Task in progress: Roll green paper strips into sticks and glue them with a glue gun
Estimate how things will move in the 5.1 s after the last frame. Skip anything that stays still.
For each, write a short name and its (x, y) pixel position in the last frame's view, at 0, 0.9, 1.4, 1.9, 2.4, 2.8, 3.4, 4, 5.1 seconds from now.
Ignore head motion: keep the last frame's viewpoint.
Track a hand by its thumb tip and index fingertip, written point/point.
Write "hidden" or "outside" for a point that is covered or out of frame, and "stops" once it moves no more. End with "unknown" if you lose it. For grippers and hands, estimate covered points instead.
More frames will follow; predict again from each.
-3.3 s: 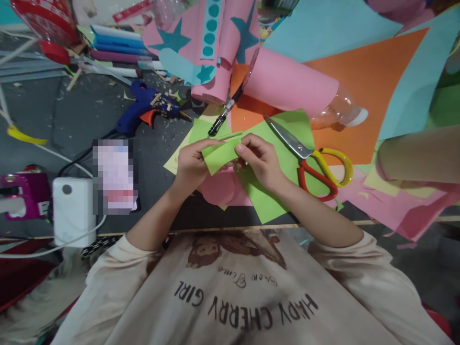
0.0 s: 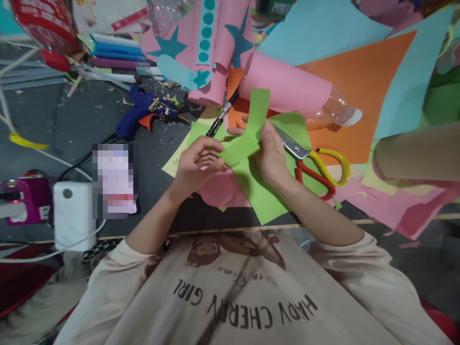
small green paper strip: (244, 142) (237, 143) (234, 148) (228, 145) (225, 142) (225, 140) (228, 146) (231, 148) (226, 172)
scissors with red and yellow handles: (305, 155) (305, 155) (305, 155) (305, 155) (303, 154) (302, 172) (294, 176) (284, 175) (280, 175)
left hand: (227, 163)/(218, 151) (235, 166)/(226, 143) unknown
right hand: (264, 123)/(242, 124) (233, 144)/(238, 149) (232, 145)/(244, 158) (272, 157)/(273, 147) (309, 172)/(306, 152) (296, 187)/(301, 174) (283, 193)/(288, 181) (279, 192)/(281, 180) (275, 192)/(275, 177)

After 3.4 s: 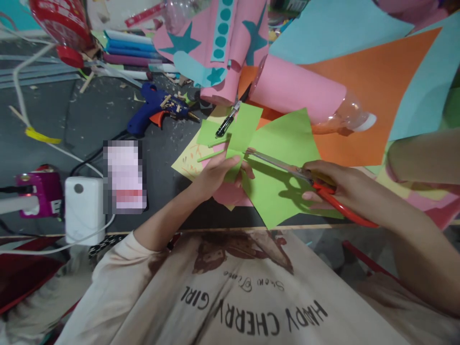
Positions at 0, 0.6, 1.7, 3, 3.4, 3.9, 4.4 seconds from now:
small green paper strip: (239, 144) (242, 146) (236, 170) (217, 150) (224, 156) (236, 159) (245, 151)
scissors with red and yellow handles: (308, 175) (297, 174) (293, 174) (331, 150) stops
large green paper sheet: (282, 166) (282, 166) (282, 166) (294, 157) (297, 155) stops
left hand: (247, 156)/(250, 165) (245, 158)/(257, 163) (248, 164)/(260, 167) (224, 140)/(227, 144) (224, 145)/(235, 150) (240, 155)/(242, 136) (238, 162)/(241, 140)
right hand: (294, 193)/(298, 181) (290, 192)/(290, 180) (286, 191)/(285, 177) (342, 161)/(340, 149) (248, 162)/(244, 160) (239, 144)/(247, 152) (248, 135)/(254, 145)

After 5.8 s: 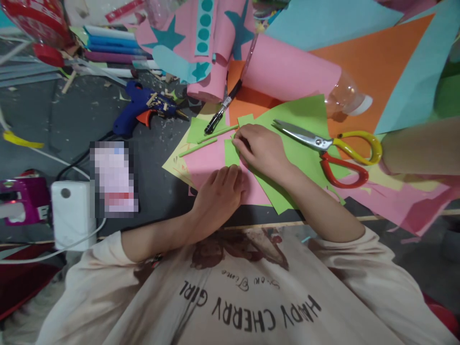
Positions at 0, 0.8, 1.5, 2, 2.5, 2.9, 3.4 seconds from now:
black pen: (224, 107) (224, 107) (289, 89) (272, 145) (270, 152) (268, 153) (267, 154)
right hand: (234, 139)/(235, 145) (236, 131)/(232, 133) (252, 95)/(263, 100) (238, 140)/(238, 140) (234, 152)/(238, 155) stops

